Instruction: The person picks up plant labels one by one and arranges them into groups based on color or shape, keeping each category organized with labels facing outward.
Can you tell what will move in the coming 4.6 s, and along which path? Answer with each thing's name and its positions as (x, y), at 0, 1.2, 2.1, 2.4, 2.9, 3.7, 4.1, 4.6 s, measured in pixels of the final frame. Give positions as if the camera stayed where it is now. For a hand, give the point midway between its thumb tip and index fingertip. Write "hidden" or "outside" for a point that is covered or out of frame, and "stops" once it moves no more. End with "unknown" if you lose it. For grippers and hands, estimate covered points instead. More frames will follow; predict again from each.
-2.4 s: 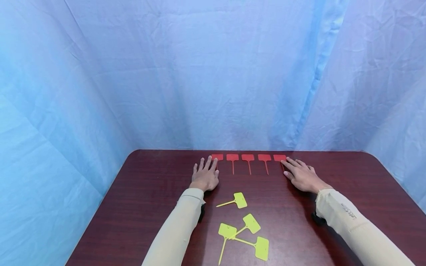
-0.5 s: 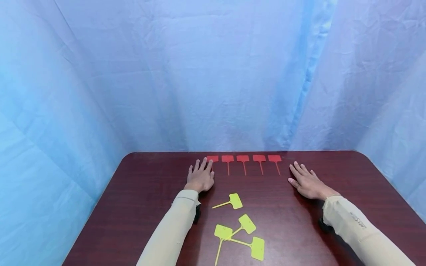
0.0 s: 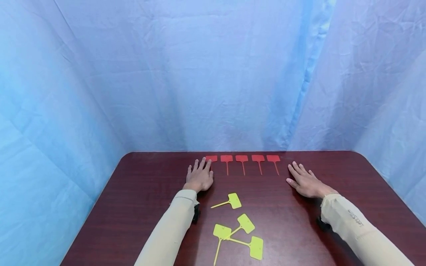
yellow plant label: (234, 201) (234, 200) (231, 203) (219, 193) (210, 183) (211, 181) (210, 180) hidden
left hand: (213, 165) (236, 195) (231, 196) (219, 186) (209, 179) stops

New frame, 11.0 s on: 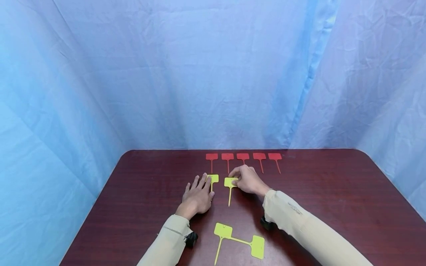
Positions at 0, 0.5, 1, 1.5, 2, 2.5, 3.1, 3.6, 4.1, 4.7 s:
yellow plant label: (258, 247) (258, 247) (258, 247) (258, 247) (258, 247) (258, 247) (258, 247) (258, 247) (258, 247) (262, 234)
right hand: (231, 179) (231, 175) (232, 173) (232, 173) (231, 174) (231, 176) (236, 197) (245, 220) (255, 241) (259, 235)

